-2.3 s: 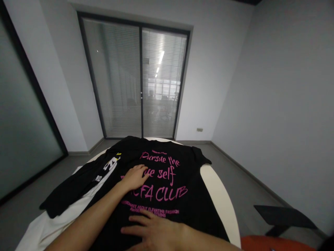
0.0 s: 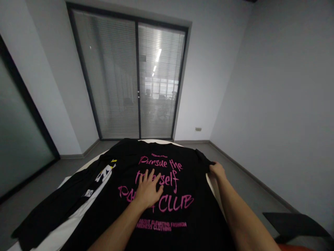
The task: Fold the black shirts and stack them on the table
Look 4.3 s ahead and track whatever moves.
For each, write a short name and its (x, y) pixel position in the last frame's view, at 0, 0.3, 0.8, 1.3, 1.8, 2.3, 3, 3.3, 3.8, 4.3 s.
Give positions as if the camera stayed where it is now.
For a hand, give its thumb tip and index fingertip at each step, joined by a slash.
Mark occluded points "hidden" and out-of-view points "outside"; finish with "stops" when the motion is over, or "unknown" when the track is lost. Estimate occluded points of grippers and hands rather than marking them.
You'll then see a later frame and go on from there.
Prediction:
left hand: (162, 186)/(161, 174) (163, 186)/(161, 174) (163, 186)/(161, 174) (162, 186)/(161, 174) (161, 185)/(159, 173) (137, 160)/(138, 155) (112, 143)/(110, 136) (106, 139)/(104, 132) (123, 136)/(131, 126) (147, 158)/(151, 156)

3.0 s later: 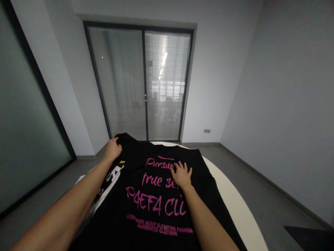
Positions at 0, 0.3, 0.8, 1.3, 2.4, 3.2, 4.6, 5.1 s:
left hand: (120, 145)/(119, 138) (115, 141)/(113, 134) (130, 138)/(138, 129) (153, 160)/(157, 158) (136, 177)/(136, 171) (137, 182)/(138, 171) (166, 195)/(163, 181) (166, 195)/(163, 181)
right hand: (172, 167)/(175, 163) (172, 168)/(175, 163) (172, 168)/(175, 163) (172, 168)/(175, 163) (180, 167)/(180, 163) (179, 175)/(180, 170) (204, 169)/(206, 168) (199, 167)/(198, 160)

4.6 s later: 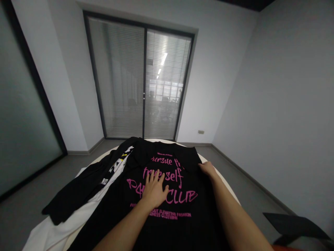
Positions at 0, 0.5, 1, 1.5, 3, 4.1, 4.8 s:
right hand: (200, 164)/(201, 163) (196, 162)/(195, 156) (175, 167)/(172, 157) (167, 168)/(168, 165) outside/(183, 235) (186, 176)/(187, 177) (186, 174)/(188, 175)

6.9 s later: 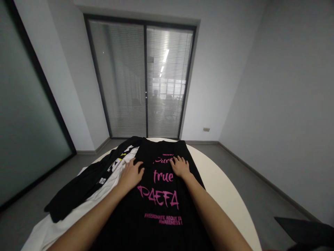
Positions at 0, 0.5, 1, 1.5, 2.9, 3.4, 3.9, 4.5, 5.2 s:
black T-shirt with pink lettering: (162, 187) (162, 186) (162, 187) (159, 186) (172, 183) (172, 184) (172, 185) (174, 188) (174, 188)
left hand: (143, 169)/(144, 164) (140, 158)/(140, 156) (137, 164)/(139, 160) (134, 167)/(132, 163) (163, 201)/(168, 198) (171, 219)/(175, 217) (177, 228)/(183, 223) outside outside
right hand: (171, 160)/(175, 157) (169, 164)/(170, 161) (168, 164)/(170, 161) (145, 152)/(148, 153) (164, 159)/(165, 149) (168, 159)/(166, 152) (169, 161)/(168, 155) (176, 171)/(175, 170) (174, 175)/(172, 171)

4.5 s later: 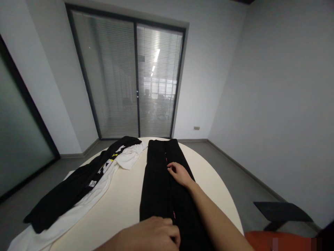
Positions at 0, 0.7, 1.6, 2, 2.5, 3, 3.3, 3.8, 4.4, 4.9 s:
left hand: outside outside (157, 198)/(159, 180) stops
right hand: (169, 168)/(167, 167) (167, 172)/(165, 168) (165, 173)/(163, 167) (156, 162)/(152, 159) (150, 159)/(149, 155) (161, 160)/(163, 155) (179, 163)/(180, 158) (187, 169)/(190, 172) (186, 168)/(188, 164) (181, 173)/(180, 171)

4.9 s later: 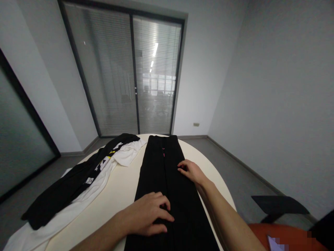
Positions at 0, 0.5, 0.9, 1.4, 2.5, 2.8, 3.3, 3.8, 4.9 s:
black T-shirt with pink lettering: (165, 181) (165, 181) (165, 181) (166, 181) (167, 182) (166, 180) (166, 178) (165, 172) (164, 172)
left hand: (166, 233)/(174, 221) outside/(173, 243) outside (183, 245)/(175, 240) outside (175, 206)/(171, 210) (167, 182)/(167, 186) (154, 201)/(158, 182) (153, 177)/(155, 175)
right hand: (180, 169)/(178, 167) (179, 170)/(177, 169) (179, 170)/(178, 168) (178, 171)/(176, 168) (174, 175)/(173, 176) (176, 170)/(171, 179) (167, 190)/(164, 183) (169, 174)/(170, 175) (170, 179)/(170, 179)

